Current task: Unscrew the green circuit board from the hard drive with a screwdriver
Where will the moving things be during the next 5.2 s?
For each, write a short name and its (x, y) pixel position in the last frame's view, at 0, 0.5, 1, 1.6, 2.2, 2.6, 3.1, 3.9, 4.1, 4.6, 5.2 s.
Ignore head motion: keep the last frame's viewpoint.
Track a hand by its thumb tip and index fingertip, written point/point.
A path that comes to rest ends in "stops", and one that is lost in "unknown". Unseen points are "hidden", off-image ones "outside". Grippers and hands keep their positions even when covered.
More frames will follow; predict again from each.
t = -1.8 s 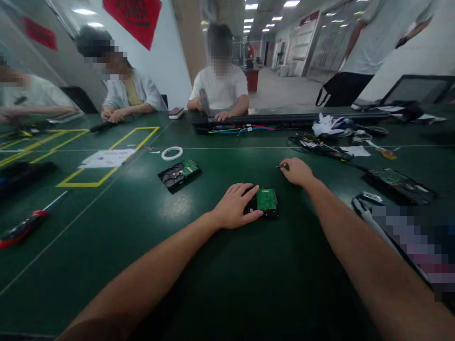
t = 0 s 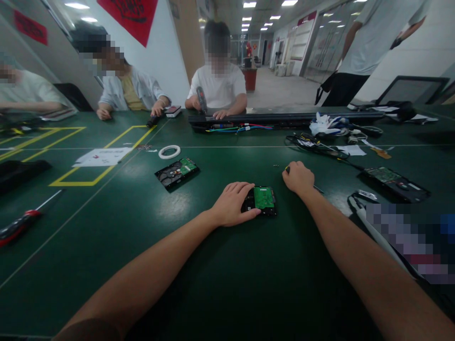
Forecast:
black and yellow screwdriver: (289, 170) (287, 171) (285, 174) (285, 174) (285, 174) (285, 174) (285, 173) (283, 174) (278, 176) (268, 182) (265, 185)
left hand: (259, 212)/(258, 185) (257, 212)/(249, 186) (256, 218)/(254, 193) stops
right hand: (285, 169)/(288, 168) (283, 171)/(287, 170) (281, 173)/(284, 172) (282, 173)/(285, 172) (282, 173)/(285, 172) (282, 173)/(284, 172) (282, 172)/(285, 172) (280, 174)/(283, 174) (273, 177)/(276, 178) (261, 185)/(262, 186) (262, 187)/(263, 186)

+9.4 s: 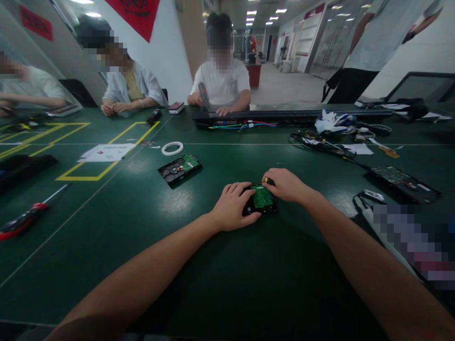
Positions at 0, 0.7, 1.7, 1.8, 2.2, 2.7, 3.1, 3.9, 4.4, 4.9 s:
black and yellow screwdriver: (271, 181) (273, 180) (282, 160) (282, 158) (278, 163) (273, 167) (272, 168) (272, 169) (269, 170) (267, 174)
hard drive with green circuit board: (255, 200) (255, 200) (254, 202) (253, 203) (246, 209) stops
left hand: (259, 215)/(258, 192) (259, 215)/(258, 192) (257, 215)/(256, 188) (256, 218)/(255, 191) (257, 202)/(250, 184) (258, 200)/(261, 190) stops
right hand: (263, 183)/(263, 184) (264, 183)/(264, 185) (274, 162)/(273, 156) (274, 160)/(275, 154) (273, 161)/(274, 158) (269, 166)/(269, 163) (268, 166)/(268, 163) (268, 168)/(267, 164) (267, 172)/(260, 166) (266, 170)/(255, 161)

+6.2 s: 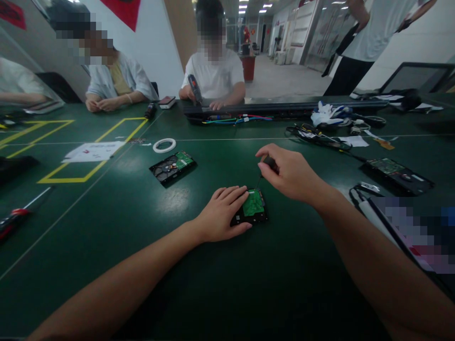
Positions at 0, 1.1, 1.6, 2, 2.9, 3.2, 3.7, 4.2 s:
right hand: (261, 165)/(256, 158) (261, 161)/(260, 154) (257, 163)/(267, 159) (261, 161)/(261, 156) (265, 161)/(257, 157) (267, 163)/(258, 158) (260, 164)/(257, 156) (258, 161)/(252, 149)

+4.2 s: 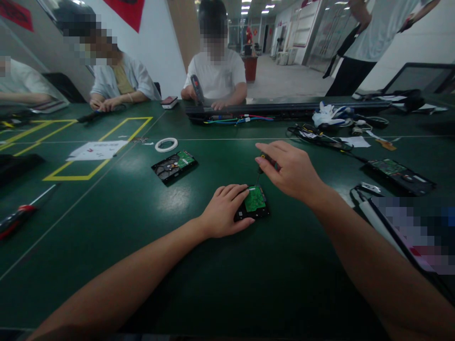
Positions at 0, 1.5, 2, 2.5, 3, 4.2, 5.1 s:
black and yellow screwdriver: (262, 164) (264, 160) (267, 159) (256, 165) (256, 165) (247, 169) (251, 164)
right hand: (259, 160)/(254, 148) (259, 164)/(258, 151) (262, 160)/(260, 146) (252, 167)/(251, 157) (252, 167)/(250, 157) (249, 167)/(238, 151) (254, 164)/(245, 151)

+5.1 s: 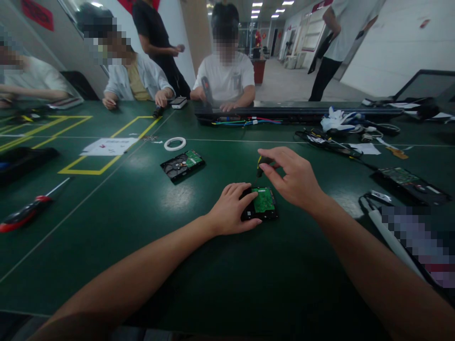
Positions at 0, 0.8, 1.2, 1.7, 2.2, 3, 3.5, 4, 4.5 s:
right hand: (264, 166)/(255, 153) (263, 166)/(265, 160) (266, 167)/(260, 159) (259, 171)/(258, 163) (262, 169)/(259, 159) (263, 165)/(260, 158) (258, 170)/(262, 158) (261, 168)/(255, 153) (266, 164)/(252, 153)

